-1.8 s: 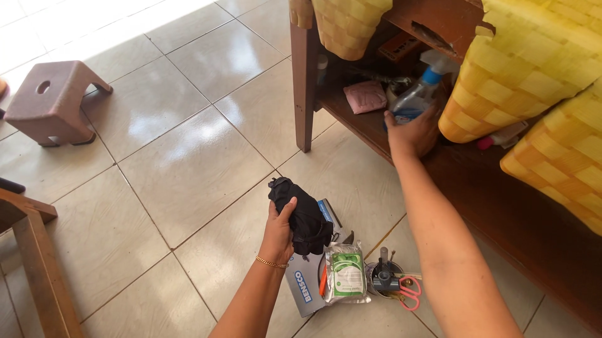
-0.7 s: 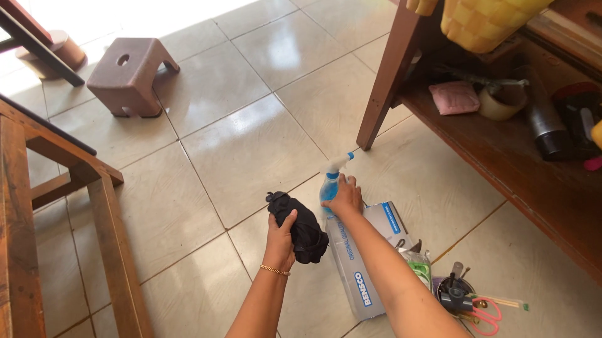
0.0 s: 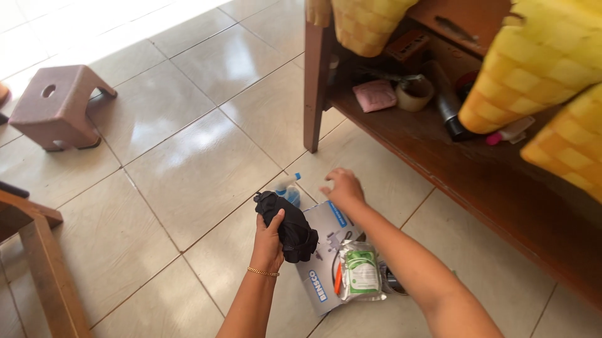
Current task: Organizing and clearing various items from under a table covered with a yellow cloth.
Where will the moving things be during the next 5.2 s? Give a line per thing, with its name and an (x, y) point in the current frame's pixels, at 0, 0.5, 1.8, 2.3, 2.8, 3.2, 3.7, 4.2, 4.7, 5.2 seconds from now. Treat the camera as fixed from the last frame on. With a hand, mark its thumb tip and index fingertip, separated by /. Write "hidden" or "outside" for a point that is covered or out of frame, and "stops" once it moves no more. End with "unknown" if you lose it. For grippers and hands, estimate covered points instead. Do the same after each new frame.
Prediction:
black cloth: (290, 227) (332, 196) (285, 235) (290, 231) (300, 224) (293, 222) (284, 233) (317, 224) (339, 223) (329, 221)
roll of brown tape: (415, 93) (415, 93) (328, 228) (315, 220) (315, 220) (315, 220) hidden hidden hidden hidden
green rope bundle: (400, 78) (400, 78) (336, 194) (317, 178) stops
pink packet: (374, 96) (374, 96) (374, 96) (374, 96) (373, 100) (368, 109) (323, 224) (342, 216) stops
silver spray can with black cap: (446, 103) (446, 103) (446, 103) (446, 103) (446, 103) (446, 103) (446, 103) (446, 103) (448, 112) (450, 119)
left hand: (282, 211)/(274, 202) (321, 180)/(302, 174) (275, 217)/(266, 206) (279, 213)/(271, 204) (290, 207)/(280, 196) (284, 208)/(275, 198) (273, 216)/(264, 206) (303, 204)/(293, 193) (326, 205)/(307, 196) (314, 203)/(304, 192)
right hand: (322, 190)/(328, 181) (383, 129)/(386, 121) (339, 238)/(338, 239) (345, 188)/(342, 183) (359, 120)/(364, 96) (358, 125)/(371, 111) (318, 242)/(324, 224) (379, 186)/(384, 174) (439, 136)/(468, 122) (426, 143)/(457, 130)

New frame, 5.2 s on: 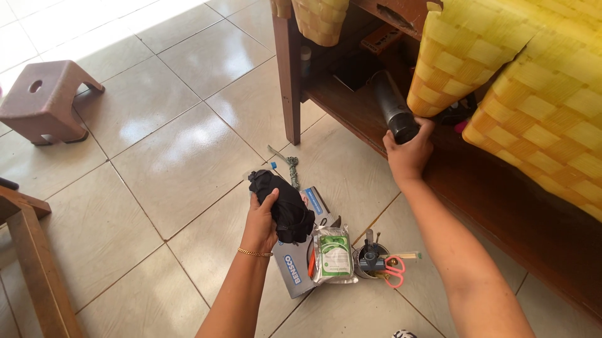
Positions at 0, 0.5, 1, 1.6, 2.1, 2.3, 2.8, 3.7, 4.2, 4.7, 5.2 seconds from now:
black cloth: (286, 208) (263, 204) (261, 210) (276, 206) (321, 198) (352, 182) (434, 172) stops
silver spray can with black cap: (394, 106) (336, 143) (309, 159) stops
black and red flashlight: (445, 117) (445, 117) (445, 117) (445, 117) hidden hidden hidden (444, 111) (391, 143) (360, 169) (277, 174)
left hand: (275, 191)/(269, 181) (252, 187)/(247, 177) (252, 192)/(248, 184) (267, 190)/(263, 181) (311, 182)/(308, 173) (325, 174)/(340, 165) (348, 187)/(353, 171) (348, 190)/(352, 176) (357, 192)/(359, 178) (352, 185)/(364, 181) (268, 187)/(258, 177)
right hand: (387, 132)/(415, 118) (344, 156)/(365, 131) (307, 155)/(320, 134) (302, 160)/(320, 127) (325, 204)/(330, 167) (350, 194)/(353, 166) (429, 134)/(448, 122) (425, 118)/(456, 89) (381, 183)/(401, 153) (354, 212)/(364, 181) (307, 222)/(301, 185)

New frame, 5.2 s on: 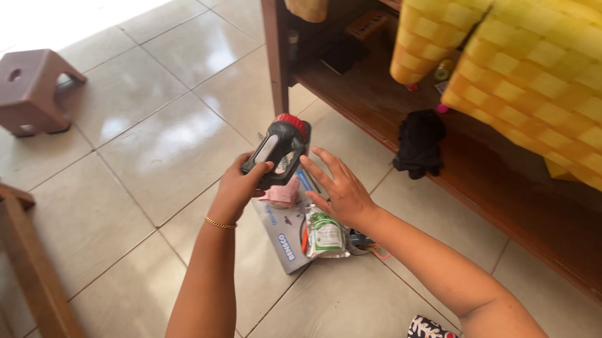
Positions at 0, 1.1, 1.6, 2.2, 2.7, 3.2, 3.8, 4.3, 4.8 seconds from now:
black cloth: (420, 144) (420, 144) (420, 144) (420, 144) (420, 144) (420, 144) (398, 107) (368, 91) (320, 77)
black and red flashlight: (277, 150) (240, 198) (248, 200) (240, 198) stops
small white bottle with pink cap: (443, 101) (443, 101) hidden hidden hidden (354, 170) (328, 160) (312, 152) (311, 145)
left hand: (268, 164)/(257, 156) (240, 204)/(238, 183) (251, 203)/(240, 179) (338, 183)/(338, 154) (342, 182)/(340, 154) (343, 176)/(341, 152) (334, 173)/(322, 167) (319, 166)/(309, 157) (318, 159)/(311, 154)
right hand: (307, 196)/(302, 158) (320, 191)/(315, 166) (341, 189)/(337, 166) (425, 104)/(445, 93) (463, 103)/(468, 100) (358, 183)/(360, 173) (364, 124)/(376, 100) (353, 117)/(355, 93) (309, 99)/(306, 74)

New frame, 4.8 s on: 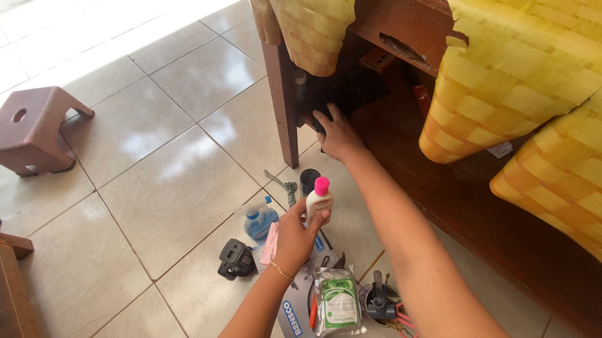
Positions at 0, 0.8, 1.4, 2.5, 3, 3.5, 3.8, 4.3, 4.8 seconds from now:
black cloth: (329, 115) (408, 133) hidden (512, 212) (465, 194) (412, 168) (564, 241) (426, 190) (465, 178)
small white bottle with pink cap: (319, 202) (337, 203) (355, 210) (369, 224) (368, 227) (364, 229) (365, 227) (364, 230) (354, 227)
left hand: (328, 213)/(319, 205) (344, 217)/(335, 208) (361, 222)/(350, 213) (372, 233)/(358, 220) (370, 236)/(357, 219) (367, 238)/(355, 221) (367, 235)/(356, 221) (366, 238)/(355, 222) (357, 234)/(347, 220)
right hand: (318, 137)/(315, 111) (405, 168)/(402, 145) (486, 192)/(502, 166) (522, 231)/(511, 207) (459, 236)/(453, 202) (414, 206)/(402, 179) (533, 257)/(541, 232) (423, 231)/(408, 202) (443, 200)/(438, 181)

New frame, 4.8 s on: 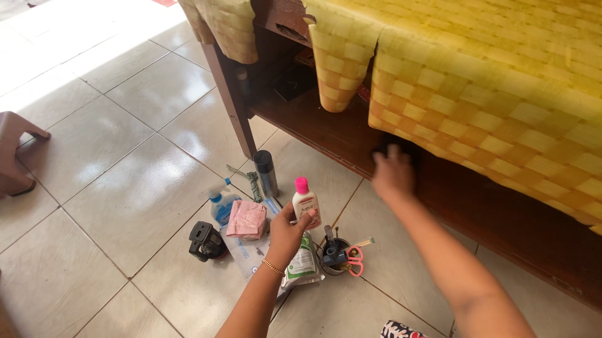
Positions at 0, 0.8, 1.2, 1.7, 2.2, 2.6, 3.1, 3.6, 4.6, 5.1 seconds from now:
black cloth: (395, 150) (312, 134) (320, 133) (256, 118) (265, 116) (303, 129) (289, 116) (373, 159) (489, 228) (526, 262)
small white bottle with pink cap: (306, 203) (268, 191) (231, 178) (244, 161) (243, 153) (249, 149) (252, 155) (277, 167) (339, 192) (372, 207)
left hand: (313, 211)/(306, 202) (275, 202)/(272, 194) (237, 183)/(235, 177) (249, 166)/(242, 164) (248, 159)/(243, 156) (254, 155)/(251, 154) (257, 160)/(256, 158) (282, 172)/(279, 169) (343, 202)/(340, 196) (377, 215)/(376, 210)
right hand: (382, 171)/(376, 156) (321, 157)/(303, 134) (330, 161)/(318, 135) (265, 121)/(262, 104) (271, 128)/(269, 112) (312, 147)/(314, 131) (296, 134)/(291, 118) (363, 186)/(369, 154) (505, 218)/(512, 200) (544, 267)/(544, 248)

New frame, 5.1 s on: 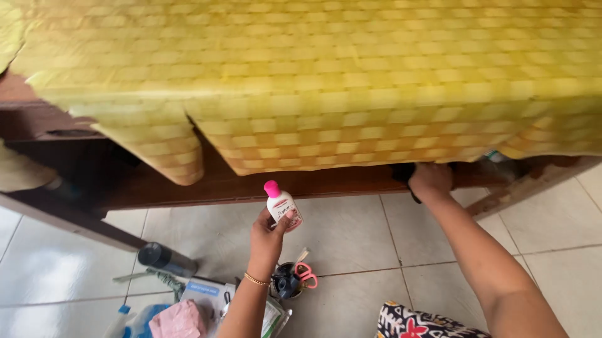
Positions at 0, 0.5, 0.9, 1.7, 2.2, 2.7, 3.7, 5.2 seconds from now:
black cloth: (410, 177) (396, 171) (390, 178) (437, 176) (437, 176) (437, 176) (427, 142) (408, 227)
small white bottle with pink cap: (282, 207) (311, 201) (343, 198) (390, 188) (393, 188) (397, 187) (361, 193) (373, 192)
left hand: (291, 213)/(287, 206) (319, 210)/(313, 201) (351, 207)/(344, 199) (401, 198)/(387, 191) (404, 198)/(389, 191) (407, 199)/(394, 191) (372, 202)/(358, 198) (381, 205)/(372, 199)
right hand: (421, 172)/(415, 157) (410, 187)/(392, 163) (392, 192)/(379, 169) (476, 158)/(508, 143) (486, 150)/(510, 140) (524, 131)/(541, 120) (424, 160)/(415, 140) (384, 217)/(381, 199)

